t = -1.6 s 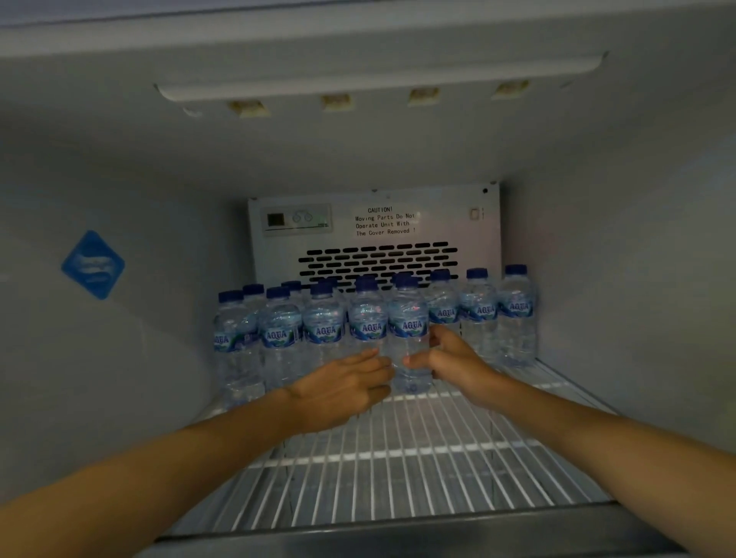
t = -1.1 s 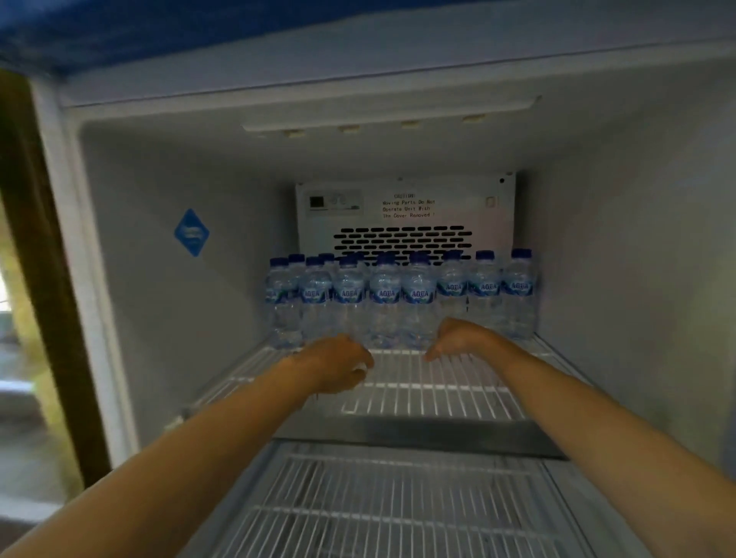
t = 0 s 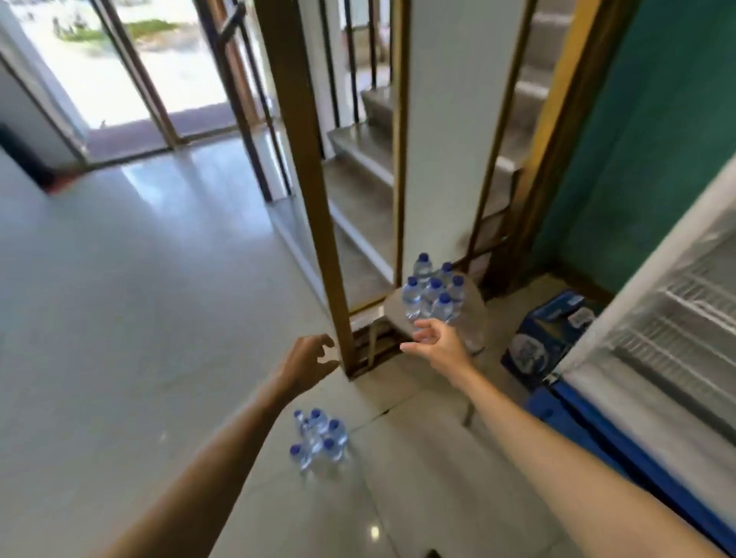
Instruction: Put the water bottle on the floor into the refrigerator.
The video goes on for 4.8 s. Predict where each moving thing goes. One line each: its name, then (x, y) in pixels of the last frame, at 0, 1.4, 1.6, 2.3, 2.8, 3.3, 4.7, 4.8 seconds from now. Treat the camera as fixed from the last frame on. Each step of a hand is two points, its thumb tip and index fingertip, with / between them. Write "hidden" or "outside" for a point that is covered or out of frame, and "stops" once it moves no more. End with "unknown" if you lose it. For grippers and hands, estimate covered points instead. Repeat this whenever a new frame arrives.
small blue-capped water bottle: (332, 449) (324, 460) (320, 463) (368, 256) outside outside outside outside
small blue-capped water bottle: (338, 433) (338, 442) (346, 448) (419, 265) outside hidden outside outside
left hand: (337, 365)/(333, 350) (338, 462)/(326, 456) (333, 466)/(322, 460) (392, 268)/(379, 246) outside unknown
right hand: (403, 353)/(416, 334) (336, 456)/(337, 435) (343, 461)/(348, 442) (405, 283)/(428, 258) outside unknown

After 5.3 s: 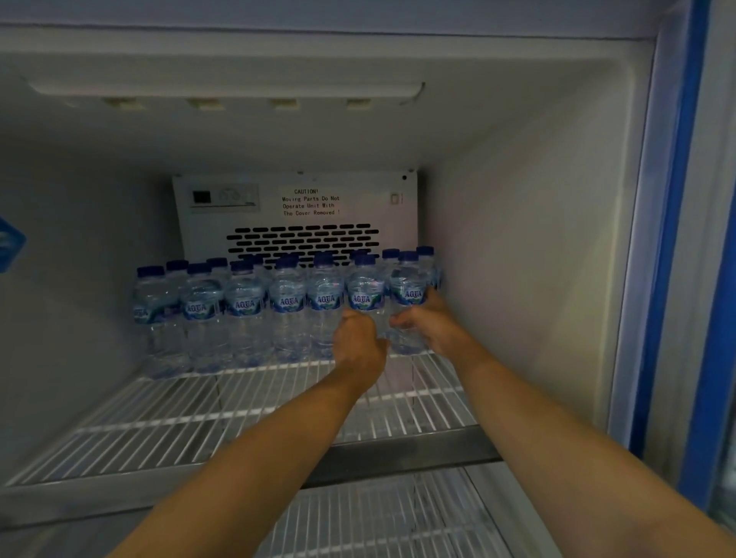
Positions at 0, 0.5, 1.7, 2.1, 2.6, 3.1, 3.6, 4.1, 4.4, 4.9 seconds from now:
left hand: (387, 337)/(355, 320) (387, 335)/(348, 320) (350, 395)/(339, 377) outside unknown
right hand: (384, 327)/(395, 294) (379, 325)/(399, 295) (390, 355)/(414, 332) (154, 540)/(218, 476) unknown

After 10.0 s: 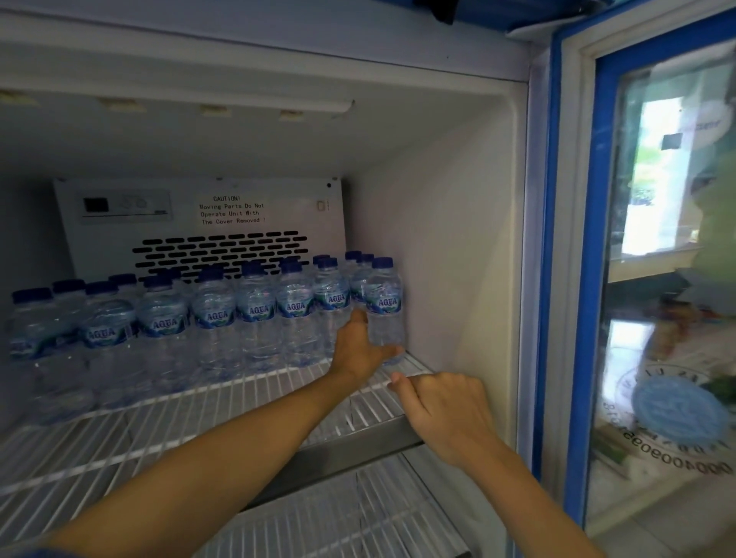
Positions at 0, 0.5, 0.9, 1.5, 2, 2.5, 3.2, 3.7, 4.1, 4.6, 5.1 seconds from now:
left hand: (404, 350)/(376, 321) (317, 425)/(321, 408) outside unknown
right hand: (400, 372)/(422, 417) (386, 374)/(396, 397) outside unknown

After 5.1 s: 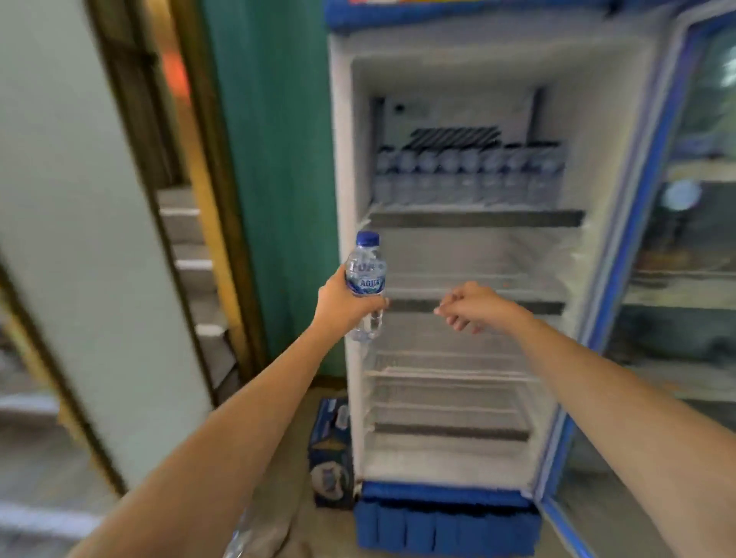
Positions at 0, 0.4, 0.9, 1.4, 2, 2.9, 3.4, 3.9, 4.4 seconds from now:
small blue-capped water bottle: (366, 286) (473, 166) (507, 158) (521, 179) (522, 178) (523, 176) (526, 171) stops
left hand: (385, 303)/(369, 277) (497, 177)/(479, 158) (524, 165)/(509, 151) (538, 183)/(521, 170) (532, 202)/(508, 185) (530, 203)/(512, 188) (429, 203)/(433, 199) (227, 397)/(240, 391) (230, 521)/(209, 509)
right hand: (434, 313)/(443, 316) (550, 229)/(555, 235) (537, 203)/(536, 203) (535, 207)/(534, 208) (533, 204)/(533, 205) (540, 194)/(540, 201) (446, 221)/(443, 210) (317, 400)/(315, 387) (236, 496)/(242, 462)

